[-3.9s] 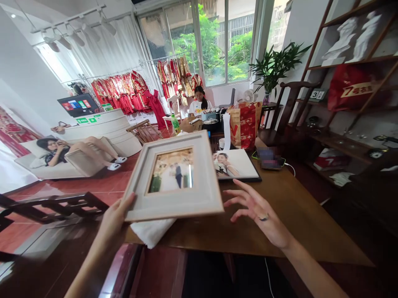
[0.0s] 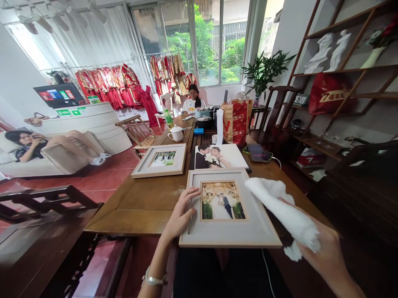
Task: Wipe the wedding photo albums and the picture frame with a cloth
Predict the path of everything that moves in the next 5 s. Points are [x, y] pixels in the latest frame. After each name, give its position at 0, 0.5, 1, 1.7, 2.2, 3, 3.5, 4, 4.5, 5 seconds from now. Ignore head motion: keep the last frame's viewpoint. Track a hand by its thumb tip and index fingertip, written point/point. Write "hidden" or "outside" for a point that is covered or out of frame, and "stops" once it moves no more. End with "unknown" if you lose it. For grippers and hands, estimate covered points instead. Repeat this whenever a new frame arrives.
white cloth: [285, 212] [261, 199] [265, 206] [276, 201] [256, 218] [244, 230] [249, 176] [264, 250] [238, 182] [249, 233]
left hand: [195, 210]/[203, 194] [195, 209]/[202, 192] [197, 208]/[204, 192] [197, 210]/[204, 194] [196, 206]/[201, 189] [196, 205]/[201, 188] [197, 205]/[201, 188] [196, 203]/[200, 188] [196, 202]/[199, 187] [196, 201]/[198, 185]
right hand: [292, 228]/[283, 213] [263, 218]/[250, 198] [259, 222]/[253, 201] [277, 215]/[271, 192] [254, 235]/[240, 221] [249, 251]/[224, 229] [246, 189]/[236, 173] [282, 275]/[248, 253] [235, 199]/[219, 180] [264, 253]/[228, 236]

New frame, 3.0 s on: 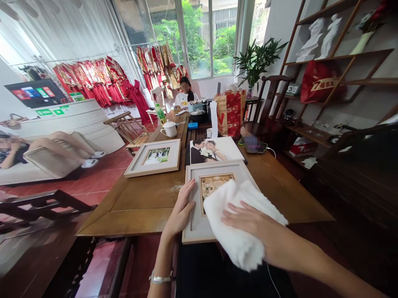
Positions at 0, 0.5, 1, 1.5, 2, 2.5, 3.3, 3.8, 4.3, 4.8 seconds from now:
white cloth: [243, 221] [245, 167] [263, 240] [235, 174] [247, 224] [209, 168] [264, 242] [248, 172] [260, 195] [229, 210]
left hand: [194, 201]/[197, 183] [194, 200]/[197, 183] [193, 199]/[197, 183] [193, 197]/[196, 182] [193, 196]/[194, 180] [193, 198]/[196, 183] [197, 202]/[198, 184] [195, 204]/[203, 188] stops
right hand: [248, 241]/[223, 222] [243, 180]/[233, 165] [281, 262]/[248, 245] [233, 191]/[215, 173] [263, 243]/[227, 228] [212, 181]/[194, 176] [283, 263]/[243, 254] [247, 190]/[230, 176] [270, 208]/[247, 196] [245, 232]/[211, 210]

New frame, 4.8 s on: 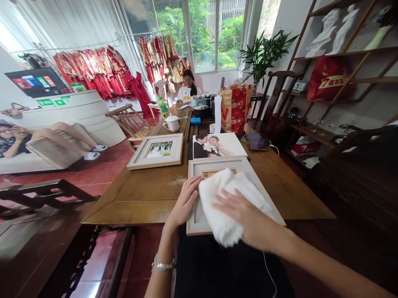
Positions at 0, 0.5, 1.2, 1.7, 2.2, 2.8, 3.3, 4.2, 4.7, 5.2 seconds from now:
white cloth: [231, 204] [254, 172] [280, 230] [240, 164] [281, 221] [227, 186] [260, 210] [282, 169] [250, 166] [258, 182]
left hand: [197, 191]/[205, 180] [196, 193]/[205, 180] [196, 193]/[204, 181] [196, 194]/[204, 180] [196, 193]/[204, 181] [195, 189]/[200, 176] [198, 194]/[204, 179] [197, 194]/[204, 192] stops
right hand: [246, 226]/[214, 204] [266, 191]/[245, 177] [301, 250]/[265, 224] [240, 181]/[220, 164] [295, 235]/[266, 220] [225, 207]/[206, 185] [278, 226]/[240, 216] [267, 180]/[253, 179] [248, 180]/[231, 167] unknown

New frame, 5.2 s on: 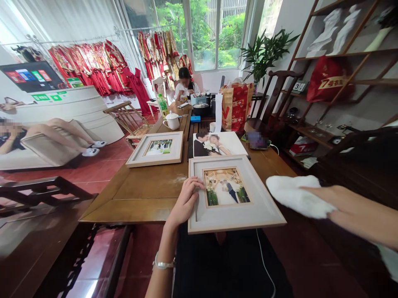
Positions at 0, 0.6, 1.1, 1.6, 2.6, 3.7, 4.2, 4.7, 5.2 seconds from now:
white cloth: [259, 181] [271, 207] [244, 160] [215, 165] [254, 166] [226, 178] [261, 226] [227, 159] [219, 174]
left hand: [197, 192]/[205, 192] [197, 192]/[206, 193] [197, 192]/[206, 194] [197, 193]/[205, 194] [198, 191]/[205, 178] [196, 187]/[200, 174] stops

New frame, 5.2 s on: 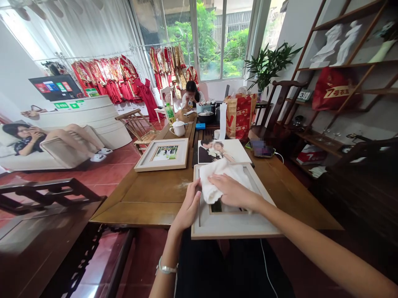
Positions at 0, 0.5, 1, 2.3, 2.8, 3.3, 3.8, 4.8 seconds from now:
white cloth: [223, 180] [267, 219] [277, 196] [281, 228] [253, 168] [266, 231] [241, 170] [267, 193]
left hand: [199, 192]/[202, 179] [206, 198]/[208, 183] [200, 205]/[213, 186] [203, 195]/[210, 183] [201, 197]/[211, 185] [203, 200]/[212, 184] [201, 203]/[212, 185] [200, 202]/[213, 185]
right hand: [223, 196]/[207, 185] [289, 243]/[244, 218] [280, 223]/[249, 198] [310, 242]/[269, 224] [256, 183]/[238, 167] [285, 248]/[253, 226] [251, 183]/[239, 169] [284, 214]/[265, 187]

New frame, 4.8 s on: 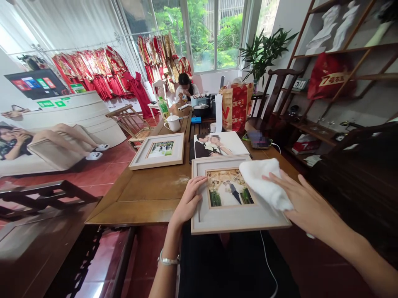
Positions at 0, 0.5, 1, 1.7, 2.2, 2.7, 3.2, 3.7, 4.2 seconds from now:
white cloth: [266, 184] [252, 167] [259, 225] [242, 171] [227, 167] [212, 163] [229, 175] [237, 230] [253, 165]
left hand: [199, 198]/[212, 180] [200, 197]/[211, 180] [199, 198]/[212, 181] [201, 195]/[209, 178] [201, 189]/[209, 178] [201, 189]/[211, 187] [201, 188]/[209, 185] [199, 186]/[206, 176] [200, 193]/[210, 181]
right hand: [284, 204]/[264, 179] [243, 183]/[229, 165] [276, 253]/[239, 220] [244, 188]/[223, 173] unknown

